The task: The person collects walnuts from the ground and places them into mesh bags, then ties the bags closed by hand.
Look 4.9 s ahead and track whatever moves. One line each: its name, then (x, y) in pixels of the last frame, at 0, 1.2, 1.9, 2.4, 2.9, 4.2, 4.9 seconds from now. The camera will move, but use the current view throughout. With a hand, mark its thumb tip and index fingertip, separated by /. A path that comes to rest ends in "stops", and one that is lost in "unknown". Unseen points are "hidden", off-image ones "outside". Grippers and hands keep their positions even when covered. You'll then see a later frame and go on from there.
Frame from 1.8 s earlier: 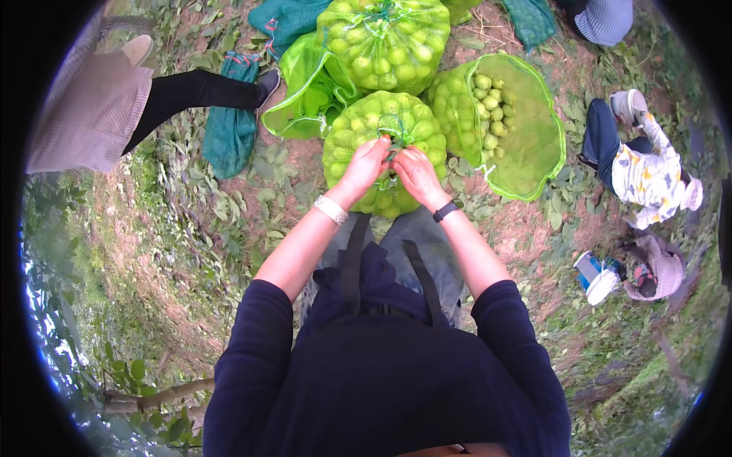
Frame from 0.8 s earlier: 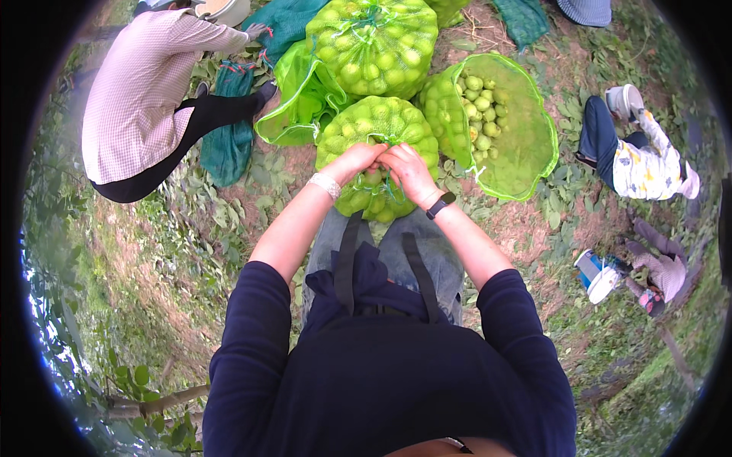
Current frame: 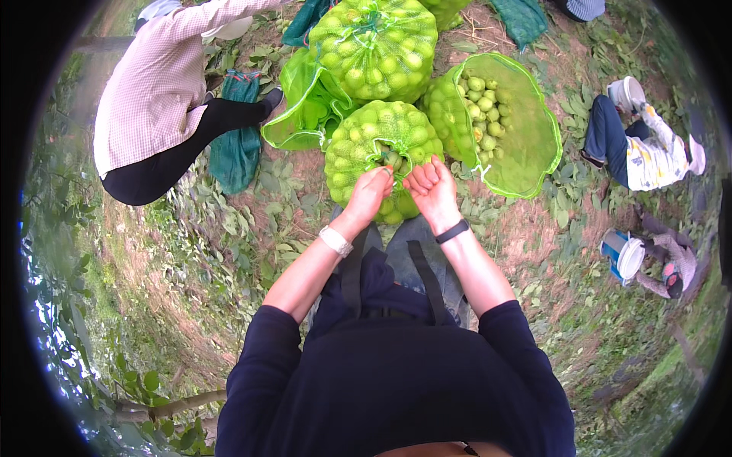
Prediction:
green drawstring of a full mesh bag: (397, 174) (421, 151) (385, 153) (378, 159) (389, 159) (388, 157) (384, 167)
left hand: (387, 169)/(387, 185) (423, 165)/(415, 170) (381, 131)/(390, 133) (359, 167)/(357, 164) (386, 167)/(385, 166) (379, 158)/(374, 153) (318, 181)/(318, 173)
right hand: (435, 158)/(436, 182) (445, 126)/(426, 145) (386, 168)/(383, 162) (397, 155)/(392, 157) (394, 166)/(394, 164) (389, 168)/(398, 170) (474, 252)/(471, 251)

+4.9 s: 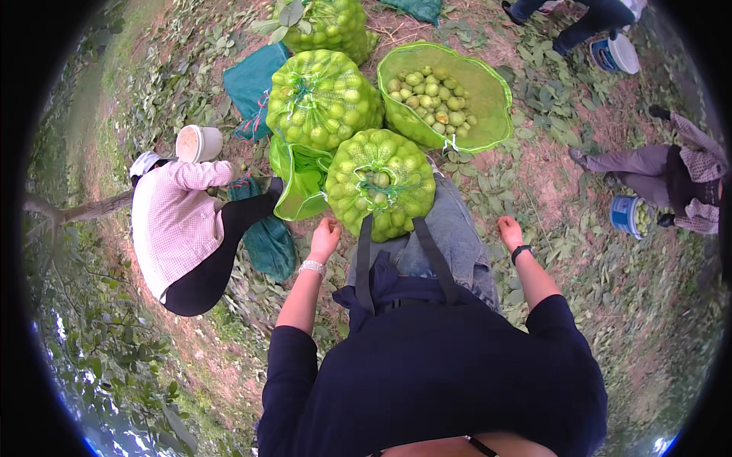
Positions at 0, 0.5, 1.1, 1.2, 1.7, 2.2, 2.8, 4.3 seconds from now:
left hand: (336, 227)/(334, 222) (328, 251)/(326, 247) (352, 250)/(347, 246) (343, 244)/(340, 240) (393, 141)/(383, 143) (401, 65)/(393, 52) (391, 50)/(394, 53) (436, 70)/(433, 75)
right hand: (498, 220)/(496, 220) (479, 241)/(476, 243) (481, 244)/(479, 244) (478, 253)/(475, 253) (494, 159)/(494, 168) (486, 145)/(486, 140) (501, 144)/(498, 143) (511, 143)/(512, 140)

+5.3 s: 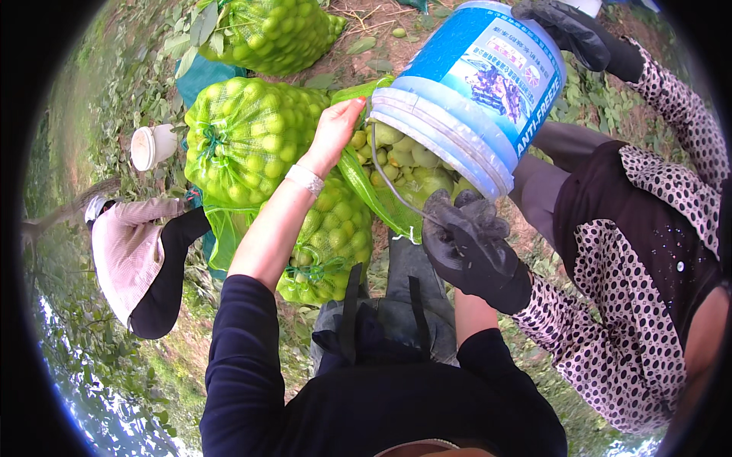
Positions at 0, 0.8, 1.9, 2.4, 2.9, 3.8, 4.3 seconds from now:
half-filled green mesh bag of walnuts: (391, 166) (373, 183) (381, 147) stops
handful of green walnuts: hidden hidden hidden hidden (377, 177) (392, 196) (401, 208)
left hand: (362, 102)/(371, 104) (320, 107)/(331, 105) (315, 206)/(297, 186) (307, 219)/(299, 200) (298, 214)/(289, 197) (300, 216)/(289, 198) (304, 226)/(293, 207)
right hand: (484, 187)/(473, 180) (486, 178)/(476, 172) (443, 253)/(436, 248) (385, 247)/(385, 244) (386, 178)/(390, 167) (358, 185)/(357, 178) (395, 211)/(403, 200)

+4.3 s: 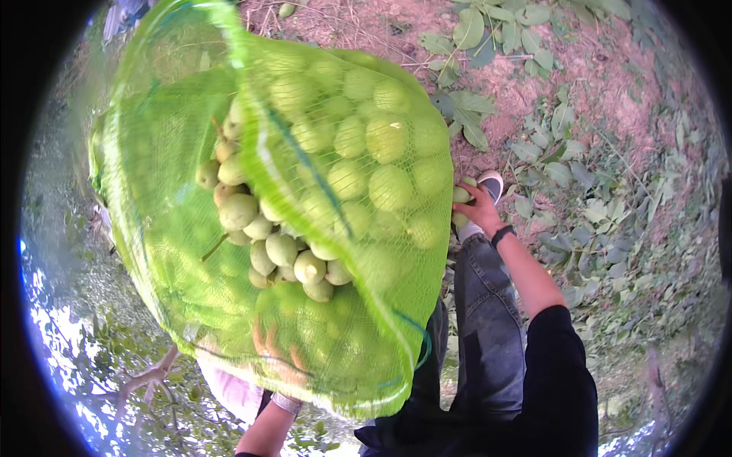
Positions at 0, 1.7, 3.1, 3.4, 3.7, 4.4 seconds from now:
half-filled green mesh bag of walnuts: (292, 206) (305, 187) (249, 146) (255, 187) (262, 187) (217, 180)
left hand: (295, 341)/(273, 321) (324, 358)/(326, 350) (313, 263)/(345, 248) (364, 330)/(383, 308) (339, 351)/(354, 345) (359, 346)/(373, 338)
right hand: (456, 207)/(460, 184) (149, 73)/(159, 85) (106, 54)/(99, 60) (98, 90)/(93, 99) (116, 103)/(122, 111) (150, 18)/(156, 4)

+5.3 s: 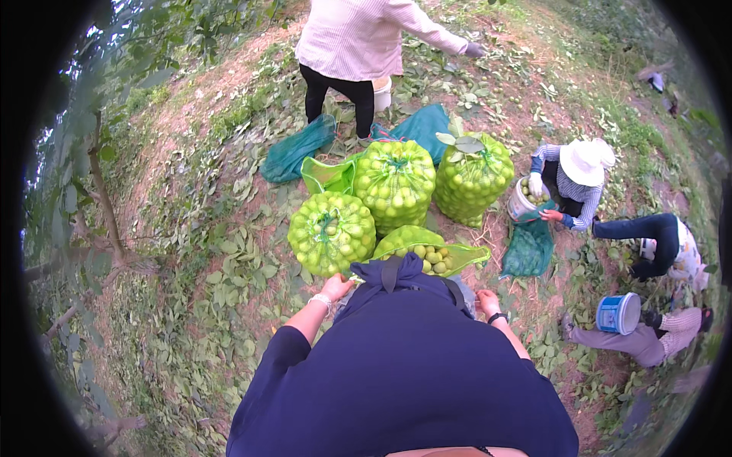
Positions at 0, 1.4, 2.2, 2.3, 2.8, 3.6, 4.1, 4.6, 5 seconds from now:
right hand: (479, 292)/(475, 292) (463, 299)/(459, 301) (464, 290)/(461, 292) stops

